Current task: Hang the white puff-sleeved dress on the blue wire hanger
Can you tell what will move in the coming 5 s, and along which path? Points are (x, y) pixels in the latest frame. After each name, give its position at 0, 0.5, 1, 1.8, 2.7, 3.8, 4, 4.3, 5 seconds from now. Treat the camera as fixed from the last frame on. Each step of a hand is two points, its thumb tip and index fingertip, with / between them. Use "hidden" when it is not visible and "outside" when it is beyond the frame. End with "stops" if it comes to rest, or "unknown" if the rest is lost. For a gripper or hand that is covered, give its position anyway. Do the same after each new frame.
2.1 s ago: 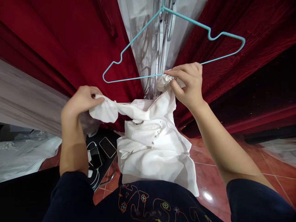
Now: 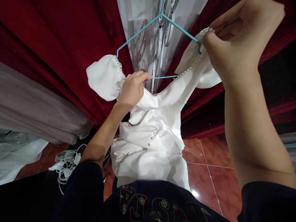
white puff-sleeved dress: (150, 126) (150, 127) (151, 127) (151, 125) (150, 130) (150, 134) (150, 135) (150, 131) (150, 130)
blue wire hanger: (160, 52) (160, 52) (160, 51) (162, 51) (156, 51) (166, 50) stops
left hand: (139, 82)/(152, 82) (139, 82)/(151, 82) (140, 82)/(152, 81) (89, 52)/(96, 60) (137, 83)/(143, 78) (139, 89)/(147, 83) (123, 99)/(124, 96) (89, 59)/(88, 68) (149, 72)/(156, 69)
right hand: (214, 39)/(208, 34) (164, 81)/(160, 71) (163, 84)/(160, 75) (162, 78)/(158, 78) (192, 68)/(199, 50) (171, 81)/(165, 76) (173, 79)/(168, 77) stops

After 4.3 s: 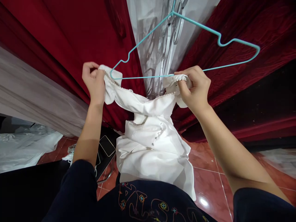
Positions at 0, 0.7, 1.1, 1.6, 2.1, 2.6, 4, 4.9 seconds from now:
blue wire hanger: (176, 48) (176, 48) (170, 48) (166, 48) (167, 49) (166, 48) (168, 48) (170, 49)
left hand: (98, 60)/(97, 69) (155, 71)/(162, 69) (147, 79)/(159, 80) (144, 80)/(156, 81) (147, 80)/(158, 80) (149, 78)/(158, 80) (149, 79)/(159, 80) (97, 54)/(103, 56)
right hand: (180, 79)/(174, 78) (180, 78)/(174, 77) (255, 75)/(267, 65) (216, 35)/(221, 29) (181, 186)/(182, 188) (174, 198)/(179, 196) (178, 158)/(178, 159) (159, 80)/(157, 82)

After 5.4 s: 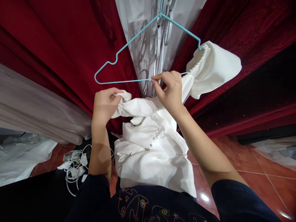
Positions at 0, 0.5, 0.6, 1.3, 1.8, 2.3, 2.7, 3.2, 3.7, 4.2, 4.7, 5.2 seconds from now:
blue wire hanger: (156, 51) (157, 49) (157, 49) (165, 48) (168, 48) (168, 47) (167, 49) (160, 50) (159, 50) (159, 50) (159, 50) (162, 50)
left hand: (119, 97)/(124, 95) (137, 82)/(144, 81) (136, 82)/(143, 82) (138, 83)/(149, 79) (110, 93)/(106, 90) (128, 60)/(125, 59) (154, 80)/(162, 80) (145, 82)/(158, 81) (144, 83)/(157, 81) (144, 82)/(156, 82) (128, 72)/(138, 64) (100, 65)/(104, 61)
right hand: (154, 81)/(153, 82) (187, 67)/(201, 45) (199, 59)/(202, 43) (180, 81)/(170, 74) (170, 79)/(164, 77) (170, 81)/(165, 79) (171, 83)/(163, 79) (245, 52)/(255, 40) (226, 52)/(221, 43) (197, 47)/(195, 34) (156, 84)/(150, 78) (163, 84)/(155, 80)

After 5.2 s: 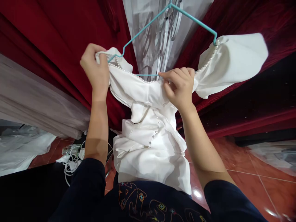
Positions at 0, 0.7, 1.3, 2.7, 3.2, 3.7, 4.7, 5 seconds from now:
blue wire hanger: (167, 44) (165, 44) (162, 42) (174, 43) (173, 43) (166, 43) (162, 44) (164, 46)
left hand: (101, 58)/(106, 54) (141, 80)/(150, 75) (135, 80)/(147, 75) (104, 35)/(99, 40) (150, 77)/(162, 79) (143, 77)/(156, 79) (140, 78)/(154, 80) (144, 78)/(156, 80)
right hand: (166, 81)/(158, 77) (164, 85)/(154, 77) (240, 32)/(244, 35) (179, 73)/(172, 74) (179, 75)/(173, 73) unknown

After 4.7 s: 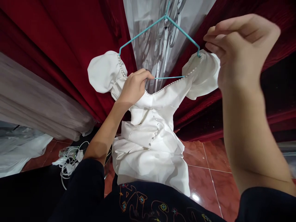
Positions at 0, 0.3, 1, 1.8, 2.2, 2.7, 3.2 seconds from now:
blue wire hanger: (162, 51) (164, 53) (166, 51) (164, 51) (164, 51) (159, 50) (169, 53)
left hand: (141, 82)/(154, 83) (145, 82)/(156, 83) (133, 62)/(122, 52) (142, 82)/(151, 79) (142, 81)/(149, 81) (138, 79)/(144, 80) (142, 83)/(152, 79)
right hand: (211, 47)/(209, 35) (162, 88)/(158, 80) (165, 86)/(158, 80) (163, 87)/(157, 80) (186, 78)/(198, 55) (223, 66)/(218, 61) (178, 81)/(171, 76)

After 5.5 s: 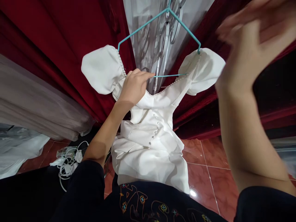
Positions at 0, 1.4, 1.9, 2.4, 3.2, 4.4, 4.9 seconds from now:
blue wire hanger: (163, 47) (164, 47) (162, 47) (163, 47) (173, 47) (172, 46) (165, 47)
left hand: (142, 80)/(156, 77) (138, 82)/(148, 80) (136, 79)/(147, 77) (136, 80)/(147, 77) (95, 66)/(93, 71) (158, 70)/(167, 67) (148, 76)/(160, 79)

